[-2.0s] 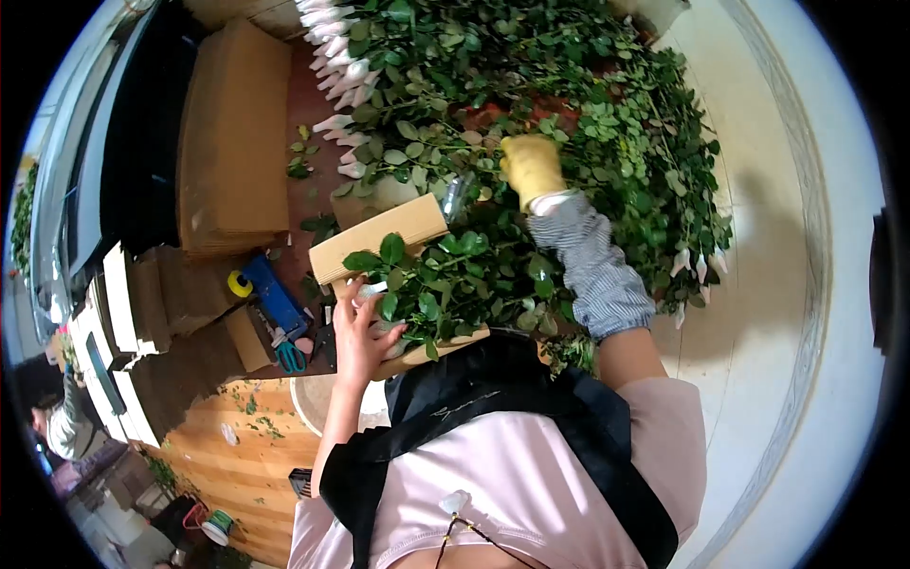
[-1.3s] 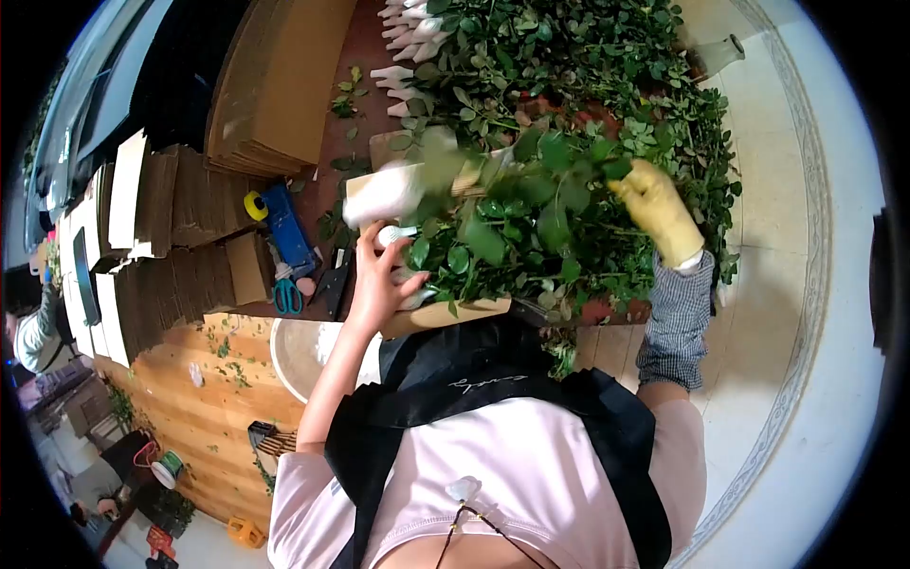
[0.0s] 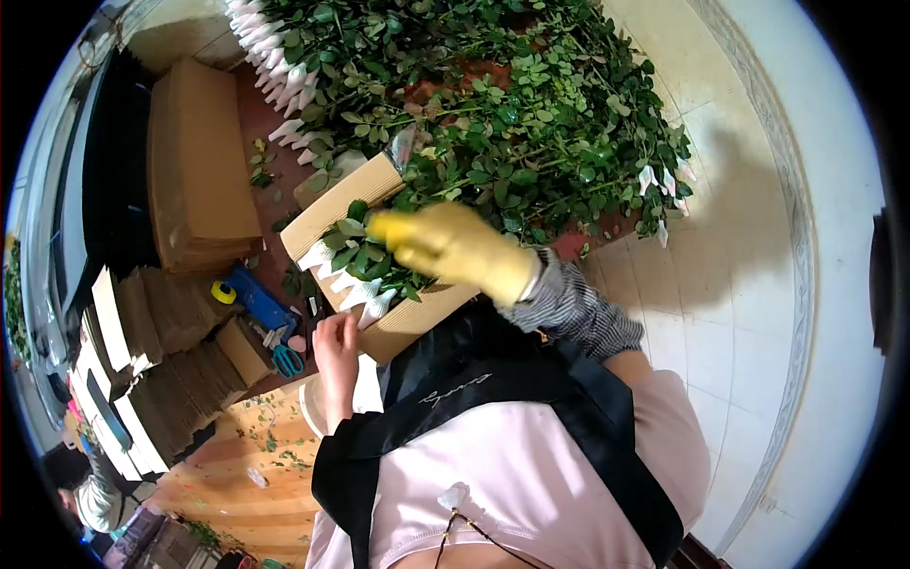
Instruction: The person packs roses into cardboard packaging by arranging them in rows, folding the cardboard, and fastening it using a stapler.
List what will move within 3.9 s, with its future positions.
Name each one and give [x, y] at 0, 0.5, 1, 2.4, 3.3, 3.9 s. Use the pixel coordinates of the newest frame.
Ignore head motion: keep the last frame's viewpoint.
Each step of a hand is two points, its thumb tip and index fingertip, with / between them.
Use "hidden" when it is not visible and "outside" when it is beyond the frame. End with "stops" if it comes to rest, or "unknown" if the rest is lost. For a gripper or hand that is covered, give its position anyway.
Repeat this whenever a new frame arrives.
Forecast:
white mesh bud sleeve: [327, 270] [327, 270] [327, 270] [322, 261] [329, 266] [246, 310]
left hand: [356, 318]/[347, 316] [362, 312]/[360, 322] [317, 311]/[316, 320] [334, 268]/[327, 274] [312, 274]/[310, 272] [241, 321]/[251, 323]
right hand: [413, 253]/[397, 226] [399, 283]/[401, 281] [389, 282]/[391, 268] [374, 248]/[379, 248] [364, 253]/[373, 245] [368, 242]/[374, 234]

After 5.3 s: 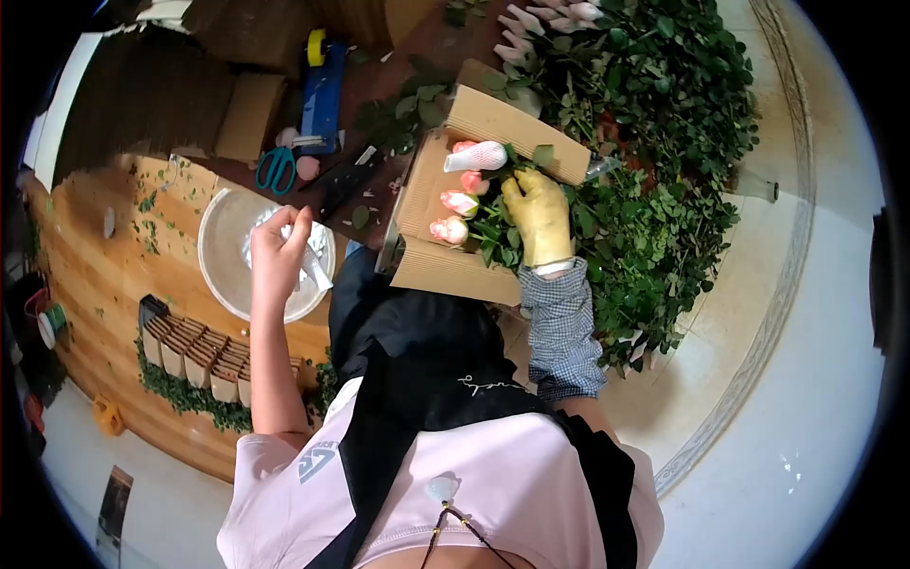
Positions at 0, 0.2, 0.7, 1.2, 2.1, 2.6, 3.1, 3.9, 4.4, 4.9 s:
pink rose with leafy stem: [518, 164] [519, 162] [521, 165] [510, 162] [510, 162] [510, 162] [510, 162] [493, 163] [482, 181] [488, 188]
white mesh bud sleeve: [476, 156] [476, 156] [285, 238] hidden hidden hidden hidden hidden hidden hidden
left hand: [321, 207]/[317, 225] [421, 189]/[395, 191] [282, 242]/[263, 236] [388, 203]/[388, 201] [442, 231]/[442, 208] [450, 238]/[446, 216] [449, 245]/[449, 220] [467, 190]/[454, 158] [467, 195]/[459, 162] [438, 182]/[434, 153]
right hand: [505, 179]/[514, 182] [506, 181]/[514, 181] [513, 187]/[513, 187] [509, 211]/[510, 189] [458, 247]/[467, 216] [465, 196]/[482, 201] [484, 186]/[496, 176] [501, 184]/[496, 152] [483, 195]/[487, 173] [483, 202]/[485, 179]

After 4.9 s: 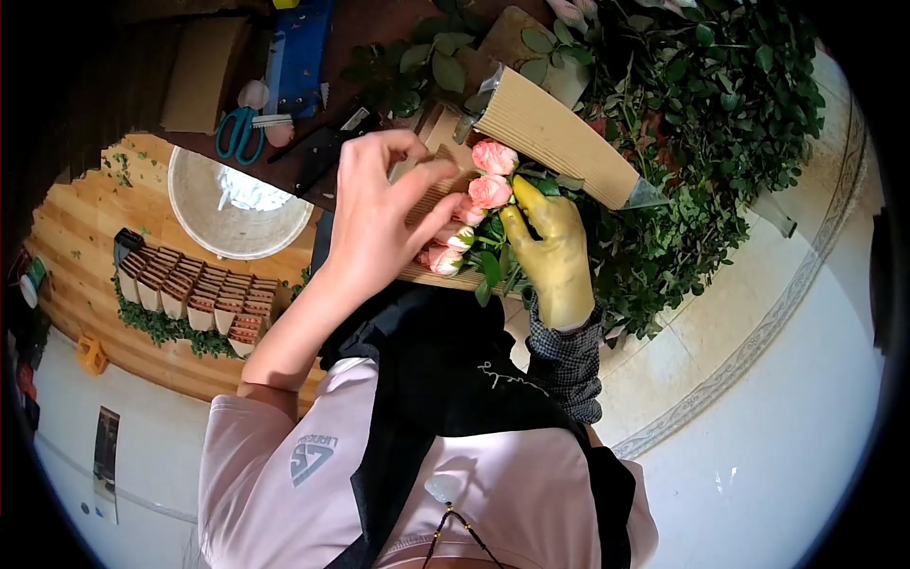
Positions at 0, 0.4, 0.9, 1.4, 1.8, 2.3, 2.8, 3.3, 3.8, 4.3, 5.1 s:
pink rose with leafy stem: hidden hidden hidden hidden hidden hidden hidden hidden [726, 167] [664, 45] [593, 304]
white mesh bud sleeve: hidden hidden hidden hidden hidden hidden hidden hidden [737, 86] outside [557, 341]
left hand: [450, 202]/[451, 167] [476, 223]/[477, 184] [488, 223]/[488, 194] [478, 210]/[485, 171] [492, 197]/[491, 188] [405, 131]/[393, 137] [447, 213]/[451, 200] [498, 212]/[492, 209] [281, 227]/[266, 225] [286, 251]/[278, 237] [465, 279]/[486, 257]
right hand: [499, 211]/[507, 182] [502, 202]/[513, 178] [505, 201]/[513, 176] [505, 207]/[512, 180] [506, 214]/[512, 187] [508, 220]/[507, 194] [504, 213]/[510, 188] [510, 204]/[514, 180] [632, 234]/[655, 183] [673, 77]/[678, 63] [646, 312]/[648, 305]

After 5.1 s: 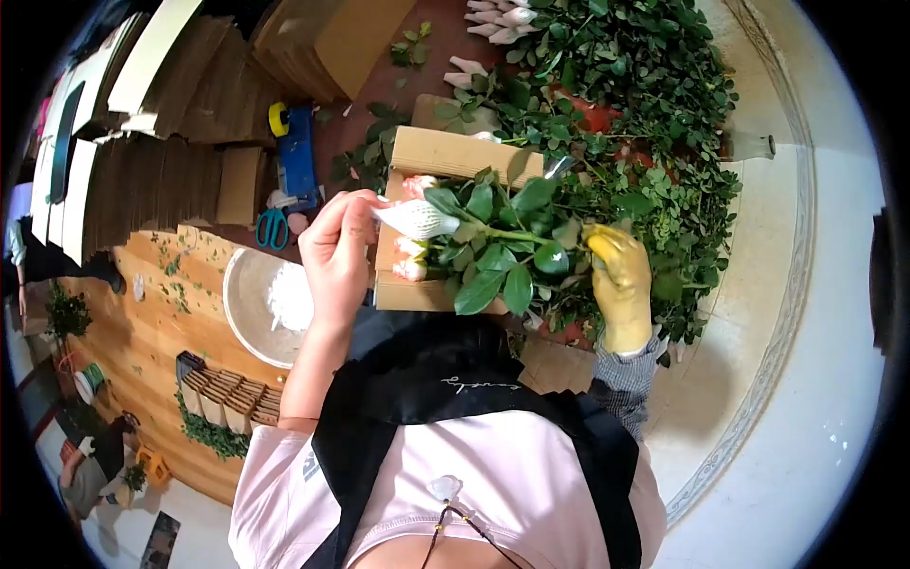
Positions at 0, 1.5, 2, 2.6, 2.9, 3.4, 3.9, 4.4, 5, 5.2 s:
small cardboard sheet: hidden hidden hidden hidden [245, 177] [361, 247] [426, 226] [425, 226] [435, 201] [435, 201]
pink rose with leafy stem: [498, 232] [446, 209] [441, 210] [441, 210] [441, 210] [441, 210] hidden hidden hidden hidden
left hand: [352, 201]/[375, 200] [424, 238]/[413, 218] [371, 226]/[368, 214] [267, 215]/[267, 196] [258, 202]/[234, 181] [337, 257]/[330, 252] [426, 274]/[442, 210] [428, 262]/[439, 210] [425, 227]/[433, 200] [423, 266]/[440, 216]
right hand: [599, 250]/[590, 238] [445, 229]/[443, 199] [434, 224]/[429, 206] [441, 232]/[439, 205] [467, 268]/[469, 234] [442, 289]/[444, 249] [443, 233]/[449, 229] [483, 320]/[481, 288] [448, 246]/[462, 242] [449, 230]/[460, 218]

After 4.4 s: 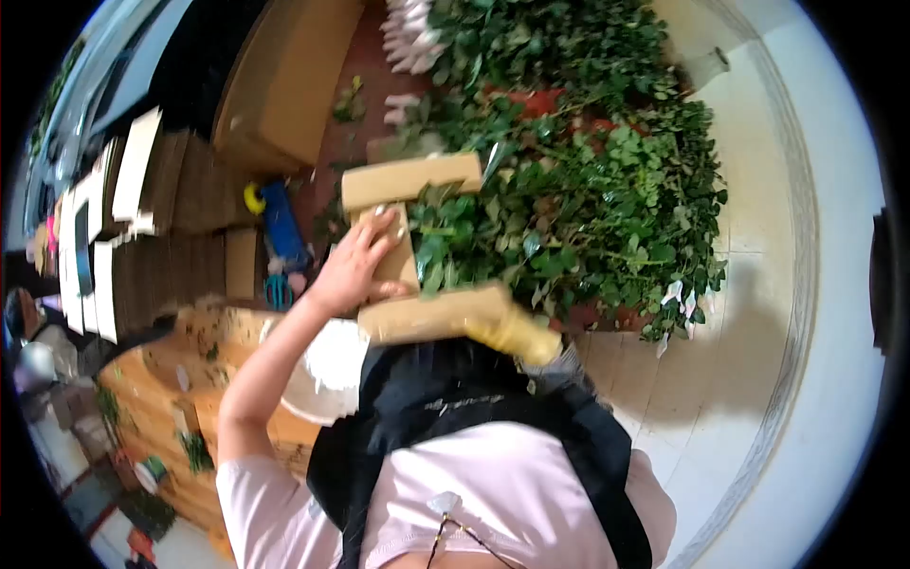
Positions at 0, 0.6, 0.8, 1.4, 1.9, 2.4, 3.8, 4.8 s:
black stapler: [327, 279] [327, 279] [327, 279] [327, 279] [327, 279] [325, 280] [350, 325] [333, 310]
corrugated cardboard wrapper: [424, 253] [411, 233] [415, 232] [408, 248] [421, 246] stops
small cardboard sheet: [388, 252] [390, 228] [390, 228] hidden hidden hidden hidden hidden
left hand: [399, 283]/[395, 234] [385, 252]/[388, 227] [393, 286]/[395, 238] [392, 286]/[380, 243] [392, 280]/[369, 253] [327, 301]/[303, 286] [341, 350]/[322, 316] [307, 319]/[311, 290]
right hand: [462, 322]/[452, 292] [406, 262]/[419, 254] [410, 249]/[419, 236] [426, 224]/[429, 224] [455, 240]/[440, 202] [408, 264]/[386, 247] stops

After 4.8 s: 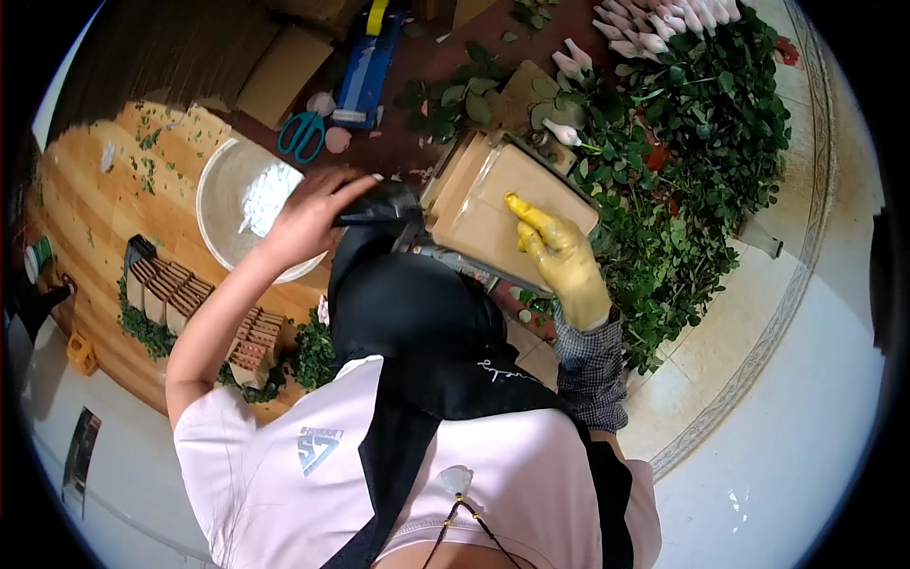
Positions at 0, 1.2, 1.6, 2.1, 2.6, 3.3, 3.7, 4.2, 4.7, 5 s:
black stapler: [378, 211] [625, 295] [582, 287] [579, 291] [572, 278] [582, 289] [583, 293] [568, 280] [580, 282] [571, 275]
left hand: [346, 207]/[377, 179] [542, 276]/[597, 237] [525, 252]/[545, 231] [526, 253]/[542, 232] [526, 246]/[534, 232] [437, 250]/[457, 245] [361, 214]/[374, 205] [532, 255]/[557, 241] [526, 258]/[547, 237] [526, 258]/[547, 237]
right hand: [524, 232]/[513, 201] [588, 313]/[580, 302] [570, 318]/[583, 311] [570, 318]/[581, 312] [554, 313]/[552, 286] [566, 310]/[575, 287] [573, 314]/[579, 295] [558, 305]/[573, 303] [563, 314]/[551, 296] [550, 304]/[542, 285]

